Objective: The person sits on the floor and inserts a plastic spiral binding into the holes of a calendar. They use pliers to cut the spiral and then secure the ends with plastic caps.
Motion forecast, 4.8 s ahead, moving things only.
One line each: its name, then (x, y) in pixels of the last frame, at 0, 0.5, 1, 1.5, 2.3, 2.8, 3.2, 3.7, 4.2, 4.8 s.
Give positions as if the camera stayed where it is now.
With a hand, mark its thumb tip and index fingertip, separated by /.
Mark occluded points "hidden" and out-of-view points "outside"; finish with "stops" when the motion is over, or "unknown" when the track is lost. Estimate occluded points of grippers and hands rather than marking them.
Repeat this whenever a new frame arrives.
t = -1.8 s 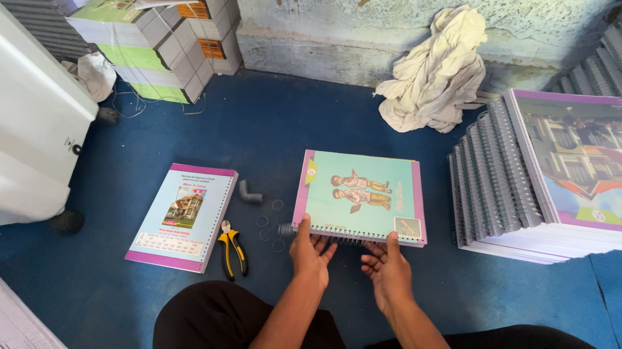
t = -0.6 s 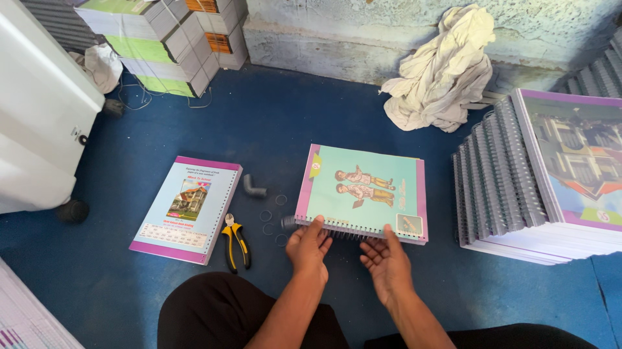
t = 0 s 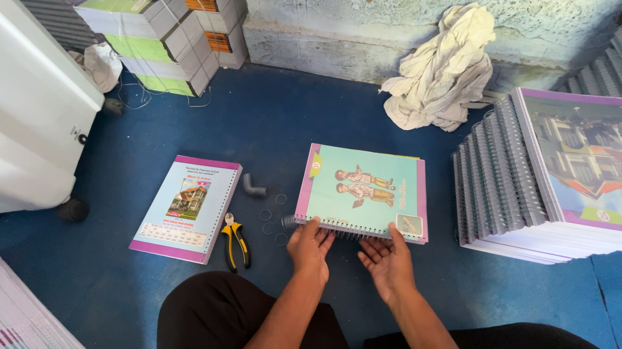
left hand: (316, 219)/(316, 217) (318, 214)/(322, 217) (335, 215)/(331, 225) (313, 218)/(316, 216) (323, 219)/(323, 219) (323, 209)/(329, 222) (340, 219)/(338, 226) (322, 214)/(329, 216) (330, 213)/(326, 223) (314, 217)/(318, 216)
right hand: (392, 225)/(376, 233) (379, 227)/(375, 235) (368, 237)/(371, 225) (379, 225)/(370, 237) (381, 223)/(374, 237) (375, 229)/(373, 233) (383, 224)/(372, 235) (402, 225)/(383, 236) (394, 228)/(381, 229) (404, 222)/(380, 235)

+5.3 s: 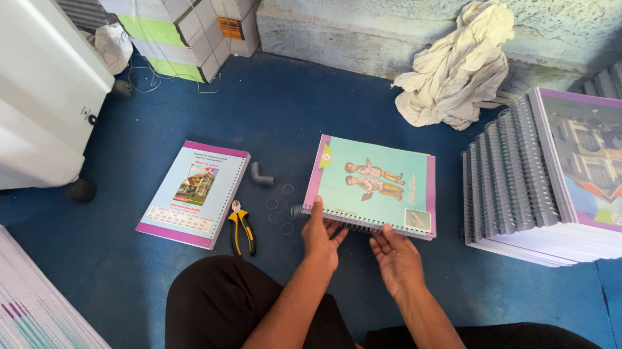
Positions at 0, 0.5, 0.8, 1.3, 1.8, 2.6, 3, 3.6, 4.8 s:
left hand: (318, 202)/(328, 209) (310, 208)/(295, 213) (316, 197)/(311, 210) (346, 215)/(344, 217) (329, 207)/(333, 209) (328, 207)/(331, 206) (346, 208)/(342, 219) (318, 208)/(321, 207) (353, 209)/(350, 221)
right hand: (387, 227)/(387, 226) (387, 225)/(384, 223) (386, 227)/(391, 225) (392, 220)/(383, 227) (386, 221)/(381, 231) (390, 220)/(385, 231) (381, 226)/(381, 220) (387, 222)/(380, 225) (407, 221)/(392, 220)

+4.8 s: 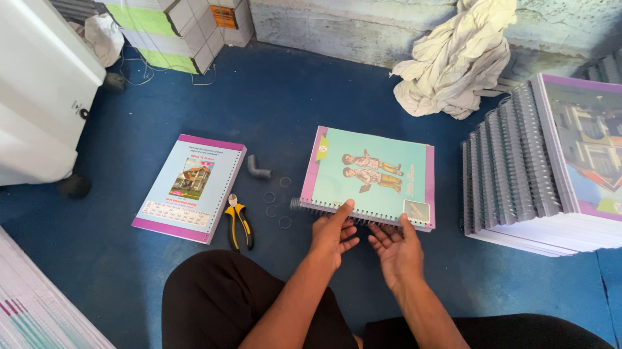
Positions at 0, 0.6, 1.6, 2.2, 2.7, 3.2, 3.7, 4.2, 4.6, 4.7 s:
left hand: (350, 204)/(347, 215) (345, 204)/(344, 207) (339, 198)/(338, 211) (350, 207)/(345, 212) (315, 203)/(320, 200) (318, 192)/(326, 201) (317, 198)/(319, 204) (336, 202)/(337, 205) (355, 208)/(350, 216) (354, 206)/(349, 219)
right hand: (405, 214)/(390, 214) (412, 216)/(392, 218) (390, 217)/(387, 219) (376, 222)/(381, 212) (387, 210)/(381, 227) (380, 221)/(384, 216) (386, 214)/(378, 218) (389, 211)/(383, 220) (383, 218)/(380, 215) (382, 217)/(380, 217)

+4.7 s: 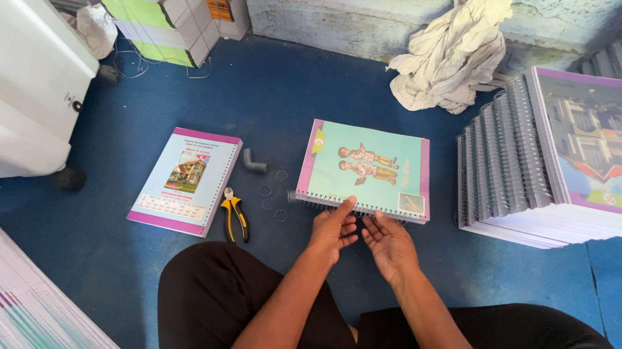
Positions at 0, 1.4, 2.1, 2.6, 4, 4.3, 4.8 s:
left hand: (353, 200)/(347, 213) (313, 192)/(316, 198) (350, 204)/(348, 203) (341, 195)/(344, 199) (349, 198)/(347, 207) (312, 195)/(317, 194) (312, 193)/(315, 195)
right hand: (380, 211)/(378, 211) (416, 209)/(387, 217) (416, 212)/(387, 217) (417, 212)/(389, 220) (412, 211)/(394, 209) (413, 211)/(392, 212) (406, 208)/(387, 213)

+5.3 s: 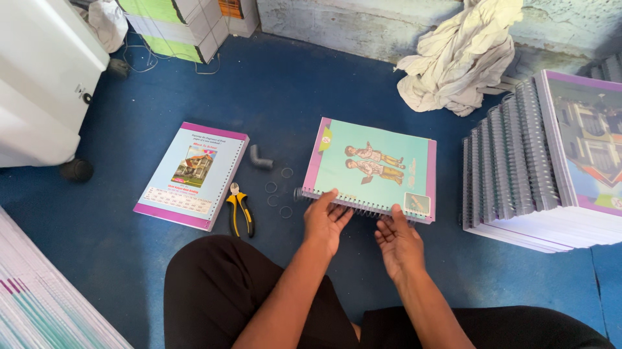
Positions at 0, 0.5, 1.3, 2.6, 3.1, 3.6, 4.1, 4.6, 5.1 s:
left hand: (333, 191)/(334, 191) (343, 189)/(340, 202) (327, 185)/(333, 201) (355, 204)/(354, 202) (352, 195)/(351, 207) (323, 190)/(322, 200) (343, 197)/(341, 198) (353, 199)/(349, 207) (348, 200)/(347, 199)
right hand: (395, 207)/(391, 213) (387, 210)/(388, 206) (393, 214)/(394, 210) (401, 203)/(394, 214) (394, 208)/(387, 211) (405, 206)/(393, 212) (425, 208)/(401, 218) (426, 213)/(409, 212) (425, 210)/(406, 210)

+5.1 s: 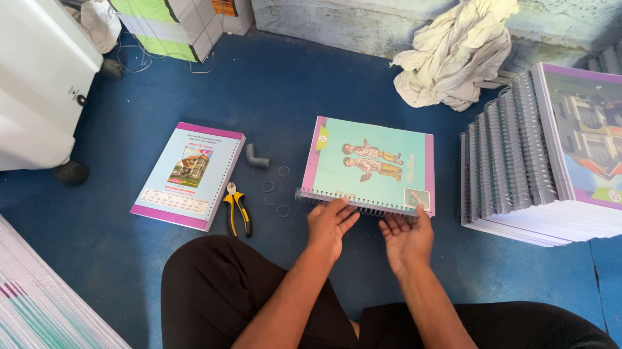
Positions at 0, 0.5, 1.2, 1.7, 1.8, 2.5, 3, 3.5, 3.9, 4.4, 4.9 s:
left hand: (344, 198)/(344, 197) (326, 191)/(329, 193) (311, 189)/(319, 187) (319, 183)/(318, 199) (315, 184)/(324, 193) (331, 186)/(328, 199) (338, 197)/(339, 194) (332, 190)/(337, 197) (322, 190)/(324, 196) (349, 198)/(348, 195) (350, 193)/(348, 206)
right hand: (422, 207)/(403, 207) (410, 201)/(399, 209) (390, 201)/(383, 211) (389, 209)/(394, 204) (389, 209)/(391, 207) (395, 208)/(395, 205) (398, 199)/(389, 213) (390, 205)/(386, 208) (397, 205)/(389, 206) (396, 200)/(391, 211) (426, 208)/(405, 204)

